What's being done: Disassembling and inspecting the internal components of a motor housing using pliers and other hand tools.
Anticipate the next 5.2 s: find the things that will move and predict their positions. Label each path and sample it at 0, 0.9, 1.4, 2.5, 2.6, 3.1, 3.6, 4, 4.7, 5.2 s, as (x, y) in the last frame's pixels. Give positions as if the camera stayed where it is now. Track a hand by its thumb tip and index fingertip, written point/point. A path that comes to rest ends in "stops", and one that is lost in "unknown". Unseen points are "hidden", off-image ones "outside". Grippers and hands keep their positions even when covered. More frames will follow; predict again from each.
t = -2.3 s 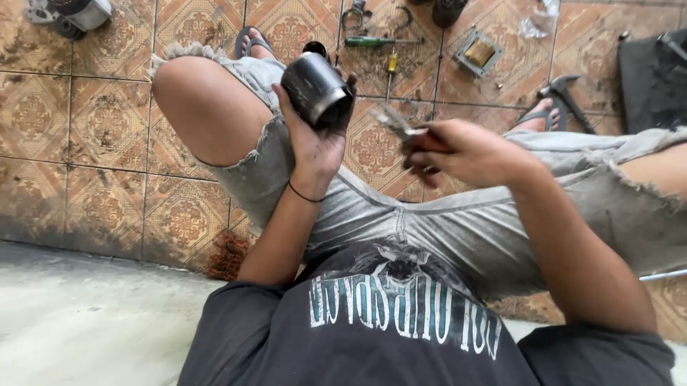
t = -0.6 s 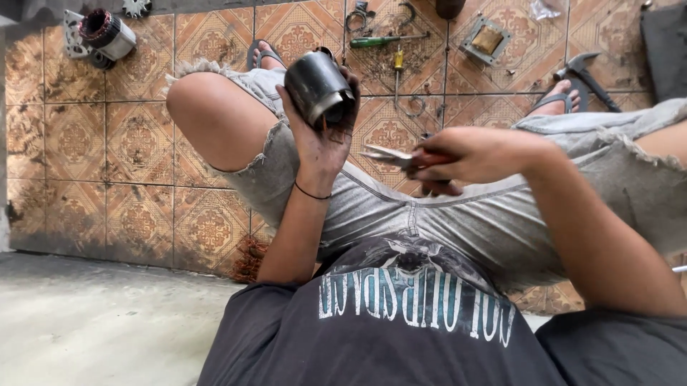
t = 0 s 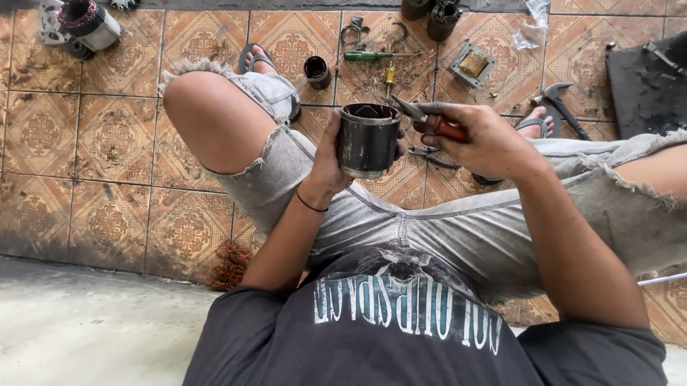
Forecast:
black cylindrical motor housing: (368, 139) (360, 178) (364, 190) (326, 103) (326, 104) (327, 100) (336, 103) (345, 108) (334, 121) (381, 157)
red-handled needle-nose pliers: (429, 123) (476, 140) (453, 138) (374, 161) (370, 164) (363, 168) (377, 168) (376, 172) (440, 168) (430, 136)
left hand: (337, 104)/(389, 106) (334, 167)/(362, 143) (326, 197)/(376, 158) (284, 103)/(342, 74) (286, 103)/(341, 76) (287, 100)/(343, 73) (293, 102)/(354, 73) (301, 106)/(361, 81) (297, 116)/(348, 88) (385, 145)/(394, 131)
right hand: (438, 147)/(428, 122) (470, 149)/(461, 120) (432, 155)/(428, 97) (374, 169)/(381, 186) (371, 167)/(375, 183) (360, 168)/(374, 196) (377, 168)/(395, 196) (383, 177)/(396, 201) (454, 191)/(432, 172) (430, 163)/(419, 136)

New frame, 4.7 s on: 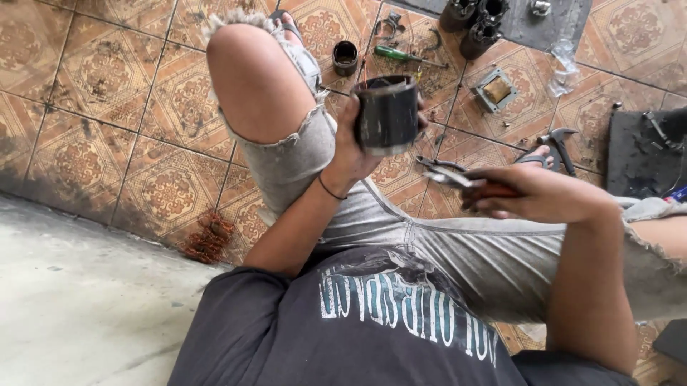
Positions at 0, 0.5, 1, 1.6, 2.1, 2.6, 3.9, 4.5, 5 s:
black cylindrical motor housing: (388, 115) (422, 161) (428, 172) (409, 164) (410, 166) (418, 155) (405, 107) (367, 83) (369, 82)
red-handled needle-nose pliers: (469, 184) (474, 152) (585, 102) (494, 154) (479, 146) (472, 175) (404, 159) (407, 184) (476, 173)
left hand: (354, 101)/(409, 85) (432, 151)/(439, 139) (424, 175)/(446, 159) (393, 160)/(422, 143) (399, 173)/(425, 153) (427, 197)/(444, 132) (372, 75)/(405, 96) (329, 64)/(381, 66) (332, 61)/(383, 65)
right hand: (480, 210)/(459, 187) (466, 178)/(463, 150) (554, 110)/(580, 85) (495, 171)/(487, 147) (474, 150)/(469, 132) (494, 196)/(479, 173) (413, 141)/(400, 150) (405, 184)/(418, 207) (479, 191)/(485, 205)

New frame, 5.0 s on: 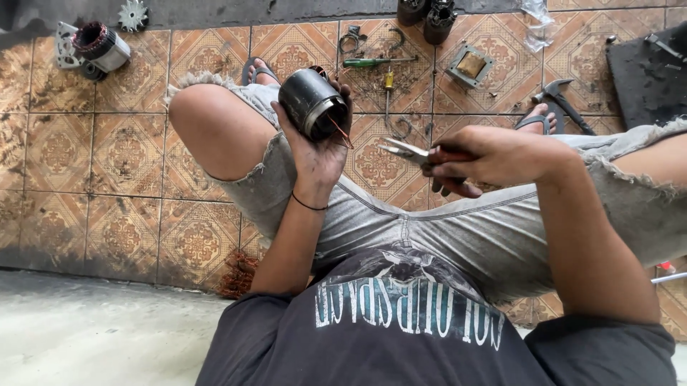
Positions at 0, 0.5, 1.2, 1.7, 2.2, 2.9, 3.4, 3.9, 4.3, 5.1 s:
black cylindrical motor housing: (313, 103) (329, 106) (352, 111) (345, 107) (350, 108) (324, 107) (354, 141) (355, 146) (366, 155) (354, 171)
red-handled needle-nose pliers: (429, 159) (384, 149) (380, 154) (378, 154) (381, 156) (382, 175) (432, 134) (418, 129) (413, 131) (531, 120)
left hand: (272, 96)/(324, 84) (289, 98)/(338, 86) (313, 94)/(363, 92) (302, 88)/(361, 88) (308, 89)/(366, 89) (285, 94)/(337, 90) (317, 114)/(375, 115) (319, 116)/(384, 124) (347, 120)/(390, 127) (332, 161)/(357, 149)
right hand: (437, 175)/(448, 188) (388, 149)/(392, 160) (381, 142)/(379, 152) (379, 140)/(376, 153) (384, 139)/(380, 151) (388, 188)/(398, 203) (438, 160)/(424, 137) (416, 149)/(404, 123) (415, 148)/(404, 118) (542, 137)/(547, 155)

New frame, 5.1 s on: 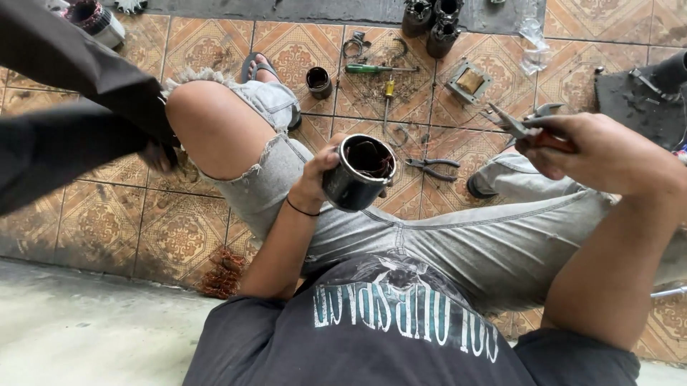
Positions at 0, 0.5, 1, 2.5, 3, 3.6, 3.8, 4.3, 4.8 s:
black cylindrical motor housing: (359, 172) (351, 169) (354, 167) (368, 178) (348, 166) (327, 148) (312, 144) (299, 127) (341, 140)
red-handled needle-nose pliers: (531, 135) (466, 163) (451, 138) (477, 99) (535, 106) (508, 162) (558, 102) (506, 141) (406, 133)
left hand: (337, 160)/(362, 149) (326, 161)/(373, 147) (338, 170)/(358, 144) (348, 176)/(375, 150) (325, 170)/(352, 149) (291, 144)/(350, 117) (274, 140)/(330, 113) (261, 122)/(296, 88) (319, 138)/(343, 118)
right hand: (540, 152)/(544, 170) (466, 180)/(448, 161) (451, 158)/(434, 132) (457, 104)/(466, 69) (543, 118)/(532, 120) (514, 168)/(499, 158) (558, 116)/(554, 118) (512, 157)/(495, 143) (403, 152)/(400, 126)

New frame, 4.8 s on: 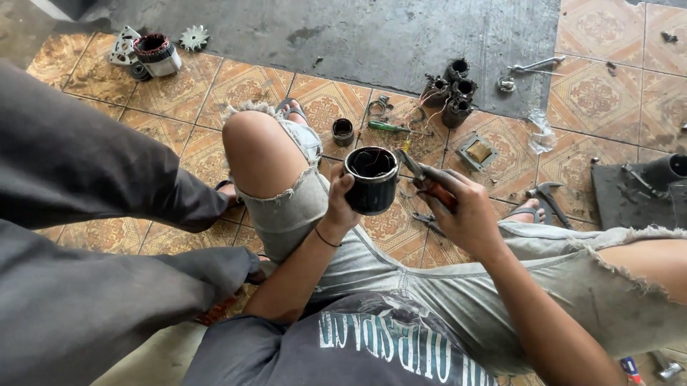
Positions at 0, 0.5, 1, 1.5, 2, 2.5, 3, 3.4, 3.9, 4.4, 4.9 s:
black cylindrical motor housing: (370, 180) (394, 204) (373, 198) (394, 204) (400, 207) (383, 200) (379, 199) (378, 198) (375, 194) (381, 201) (387, 209)
red-handled needle-nose pliers: (426, 183) (480, 146) (491, 204) (455, 210) (460, 198) (511, 189) (431, 200) (437, 197) (439, 192) (429, 194) (449, 188)
left hand: (352, 174)/(374, 162) (391, 198)/(402, 180) (354, 191)/(377, 174) (396, 210)/(407, 188) (413, 222)/(413, 201) (373, 199)/(380, 174) (358, 188)/(387, 171) (358, 184)/(392, 167) (358, 179)/(395, 169) (362, 180)/(404, 183) (377, 189)/(389, 198)
right hand: (421, 199)/(422, 176) (468, 156)/(477, 137) (505, 225)/(485, 202) (465, 224)/(444, 202) (460, 215)/(443, 195) (515, 218)/(499, 195) (422, 216)/(429, 194) (421, 214)/(432, 201) (425, 204)/(434, 202) (419, 210)/(432, 205) (443, 197)/(456, 193)

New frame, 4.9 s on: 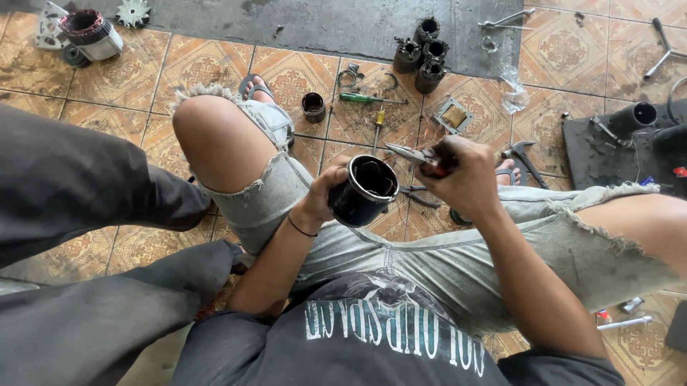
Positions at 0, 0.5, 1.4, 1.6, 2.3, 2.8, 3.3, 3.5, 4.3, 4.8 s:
black cylindrical motor housing: (364, 191) (369, 189) (364, 181) (357, 174) (347, 164) (343, 164) (356, 175) (357, 176) (358, 179) (331, 133)
red-handled needle-nose pliers: (426, 160) (425, 190) (424, 196) (462, 182) (397, 190) (382, 192) (385, 206) (382, 214) (394, 210) (372, 187)
left hand: (351, 170)/(364, 178) (381, 210)/(387, 177) (377, 220)/(372, 155) (368, 208)/(353, 143) (355, 201)/(337, 130) (327, 197)/(329, 127) (340, 212)/(345, 136) (340, 210)/(348, 136) (336, 214)/(349, 138) (296, 128)/(336, 121)
right hand: (421, 170)/(434, 165) (433, 192)/(440, 189) (435, 201)/(434, 192) (462, 200)/(474, 185) (397, 207)/(400, 196) (378, 205)/(379, 201) (386, 206)/(391, 203) (384, 205)/(389, 203) (384, 210)/(393, 214) (369, 190)/(374, 208)

